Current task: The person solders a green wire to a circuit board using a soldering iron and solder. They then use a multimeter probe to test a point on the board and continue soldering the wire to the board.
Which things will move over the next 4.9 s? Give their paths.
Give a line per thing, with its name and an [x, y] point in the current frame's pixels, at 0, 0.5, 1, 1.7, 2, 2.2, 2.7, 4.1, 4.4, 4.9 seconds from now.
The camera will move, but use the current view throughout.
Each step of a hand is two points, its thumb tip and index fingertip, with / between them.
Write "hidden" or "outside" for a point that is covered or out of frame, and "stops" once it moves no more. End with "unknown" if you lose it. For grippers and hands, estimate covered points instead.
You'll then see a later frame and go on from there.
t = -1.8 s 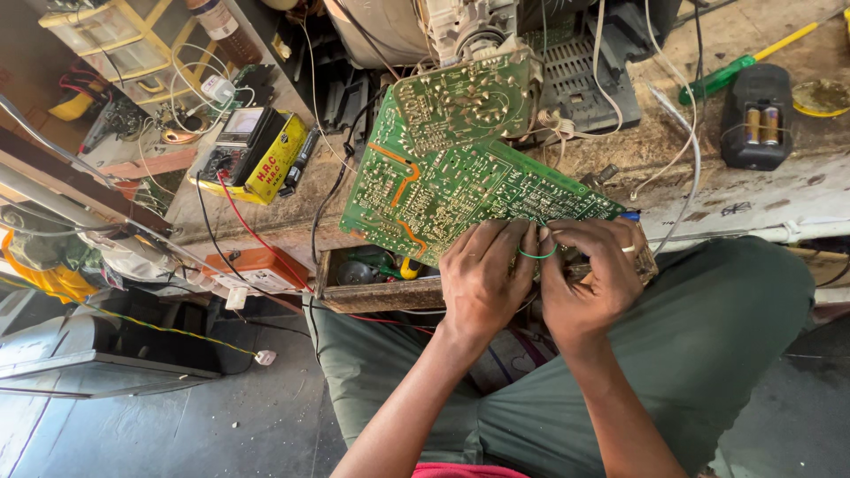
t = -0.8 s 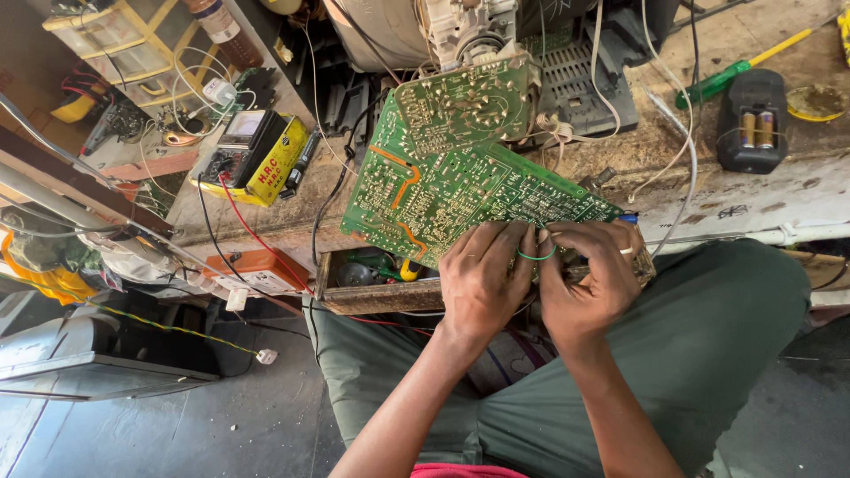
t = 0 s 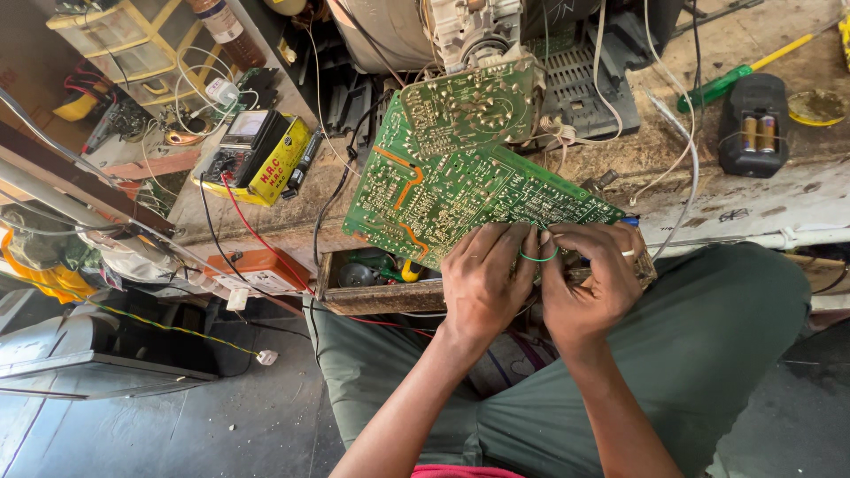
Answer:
short green wire: [539, 259] [541, 258] [528, 285] [570, 314] [603, 309] [598, 304] [575, 313] [518, 367] [452, 327] [401, 337]
left hand: [533, 238]/[525, 225] [536, 237]/[528, 224] [508, 264]/[500, 256] [452, 315]/[452, 308] [445, 312]/[436, 284] [441, 312]/[422, 281] [452, 329]/[428, 289] [445, 317]/[432, 306] [406, 348]/[420, 307] [407, 350]/[399, 320]
right hand: [544, 232]/[556, 237] [548, 232]/[561, 235] [538, 255]/[550, 254] [567, 287]/[581, 282] [597, 274]/[611, 258] [587, 269]/[601, 250] [563, 272]/[578, 252] [477, 355]/[500, 371] [459, 358]/[481, 366] [461, 356]/[478, 354]

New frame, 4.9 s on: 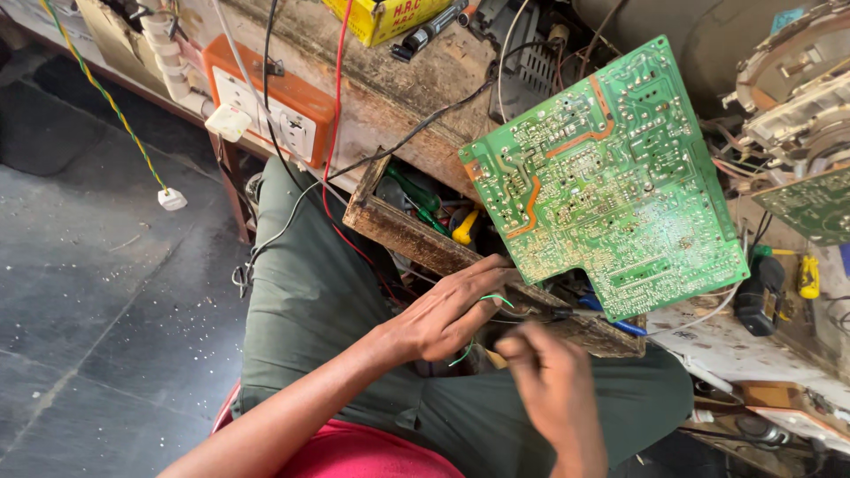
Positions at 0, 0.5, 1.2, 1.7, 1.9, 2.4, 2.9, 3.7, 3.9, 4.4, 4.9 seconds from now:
beige pen-shaped probe: hidden hidden [632, 376] [666, 354] [618, 352] [564, 349] [557, 347] [559, 347] [559, 348] stops
left hand: [486, 314]/[499, 281] [494, 306]/[509, 277] [497, 301]/[519, 279] [495, 304]/[516, 280] [494, 305]/[516, 284] [496, 303]/[517, 283] [498, 306]/[521, 283] stops
right hand: [505, 339]/[518, 345] [554, 321]/[569, 292] [624, 396]/[644, 388] [708, 383]/[670, 329] [604, 318]/[632, 310] [541, 302]/[554, 293] [532, 298]/[548, 299] [533, 296]/[549, 297] [534, 297]/[547, 296] [536, 296]/[549, 297] [541, 301]/[556, 301]

